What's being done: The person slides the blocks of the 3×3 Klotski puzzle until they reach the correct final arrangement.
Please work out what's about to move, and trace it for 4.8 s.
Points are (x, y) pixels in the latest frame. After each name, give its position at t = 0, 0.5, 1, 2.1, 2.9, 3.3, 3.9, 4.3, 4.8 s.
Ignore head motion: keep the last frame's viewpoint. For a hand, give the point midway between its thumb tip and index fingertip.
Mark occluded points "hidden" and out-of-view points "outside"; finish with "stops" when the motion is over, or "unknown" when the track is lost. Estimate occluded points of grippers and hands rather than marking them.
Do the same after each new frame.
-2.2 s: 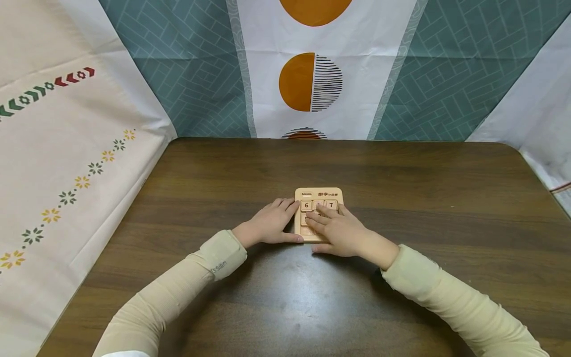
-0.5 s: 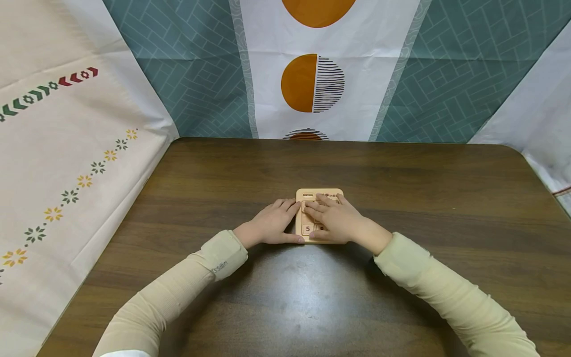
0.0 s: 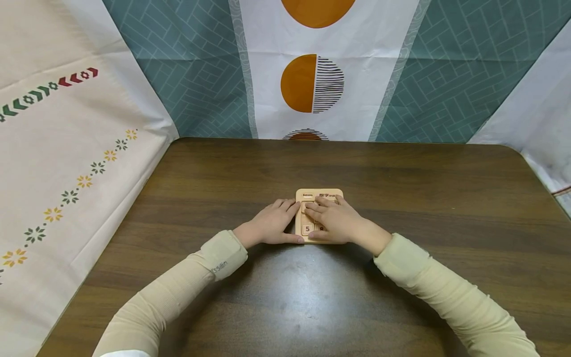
wooden number 1 tile: (320, 206) (320, 206) (320, 206) (319, 207) (308, 207) stops
right hand: (303, 223) (303, 229) (304, 235) (318, 221) (307, 224) (316, 224) (323, 233) (321, 232) (320, 225)

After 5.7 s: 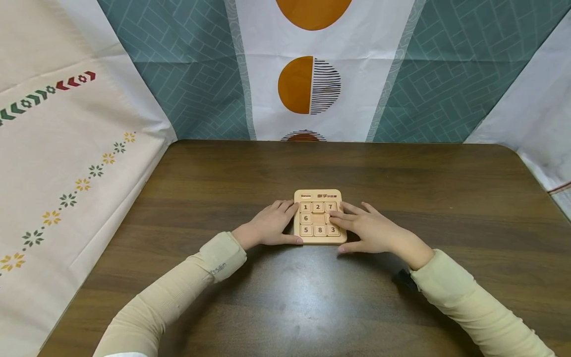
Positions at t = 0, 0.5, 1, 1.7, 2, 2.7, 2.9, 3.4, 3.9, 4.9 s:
wooden number 3 tile: (333, 230) (333, 230) (333, 230) (332, 230) (332, 226) (331, 218) stops
wooden number 4 tile: (331, 218) (326, 218) (318, 218) stops
wooden number 8 tile: (319, 230) (319, 230) (319, 230) (319, 230) (319, 230) (319, 230) (319, 230) (319, 230) (319, 230) (330, 226)
right hand: (331, 235) (325, 236) (319, 237) (336, 247) (336, 244) (333, 233) (333, 232) unknown

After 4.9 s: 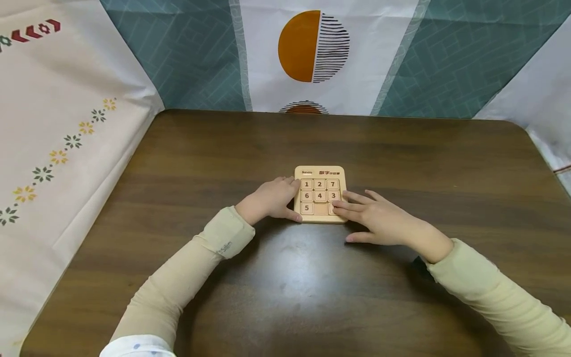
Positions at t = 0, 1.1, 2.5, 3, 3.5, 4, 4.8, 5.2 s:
wooden number 4 tile: (320, 195) (320, 195) (320, 195) (320, 195) (320, 197) (312, 198) (307, 197) (307, 197)
wooden number 5 tile: (307, 208) (316, 209) hidden hidden (321, 211) stops
wooden number 6 tile: (307, 195) (307, 195) (307, 199) (308, 210) stops
right hand: (336, 225) (320, 230) (308, 218) (310, 231) (323, 214) (316, 216) (318, 206) unknown

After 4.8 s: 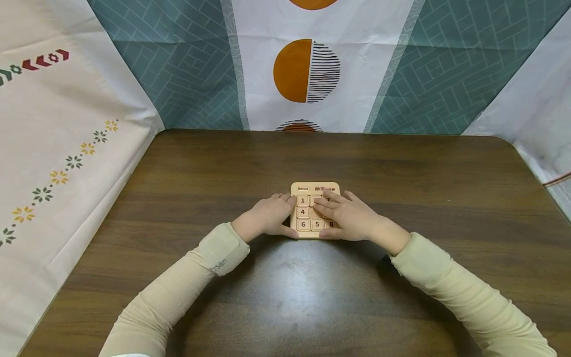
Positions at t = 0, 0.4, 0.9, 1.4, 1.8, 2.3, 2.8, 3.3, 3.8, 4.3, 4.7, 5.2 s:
wooden number 1 tile: (302, 200) (302, 200) (302, 200) (302, 200) (302, 200) (303, 205) (303, 211) stops
wooden number 2 tile: (315, 200) (315, 200) (315, 200) (315, 200) (315, 200) (314, 201) (313, 201) (312, 201) (304, 201) stops
wooden number 4 tile: (302, 212) (302, 212) (302, 212) (315, 212) hidden hidden hidden (317, 212) stops
wooden number 7 tile: hidden hidden hidden hidden hidden hidden hidden hidden hidden (328, 201) (326, 201) (316, 201)

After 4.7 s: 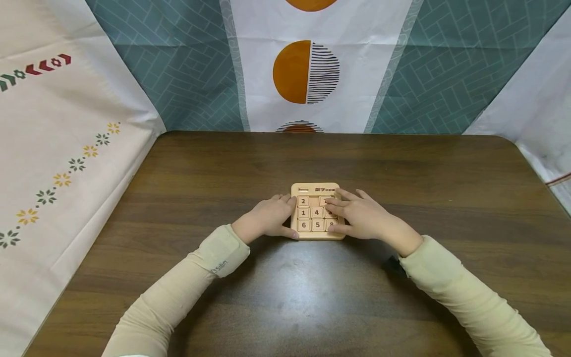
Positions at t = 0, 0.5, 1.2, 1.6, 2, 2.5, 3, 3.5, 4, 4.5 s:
wooden number 3 tile: (329, 213) (329, 209) (329, 204) stops
wooden number 7 tile: (326, 201) (316, 202) (316, 201) (316, 201) (316, 201) (315, 203) (317, 213) stops
right hand: (324, 218) (316, 219) (325, 216) (317, 226) (326, 228) (316, 219) (315, 230) (313, 217) (304, 216) (315, 216)

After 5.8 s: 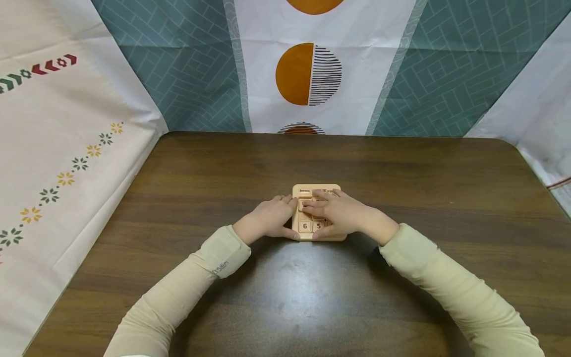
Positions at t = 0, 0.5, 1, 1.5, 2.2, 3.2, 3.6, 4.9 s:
wooden number 4 tile: hidden hidden hidden hidden (331, 213) (331, 213) (331, 213) (318, 214)
wooden number 5 tile: (319, 226) (319, 226) (319, 226) (319, 226) (317, 226) (305, 226) stops
wooden number 6 tile: (305, 226) (305, 226) (305, 227) (304, 217) stops
wooden number 7 tile: (318, 213) (318, 213) (318, 213) (318, 213) (318, 213) (318, 220) (318, 226) (318, 227)
right hand: (304, 223) (311, 226) (310, 239) (307, 231) (321, 245) (317, 237) (317, 245) (318, 231)

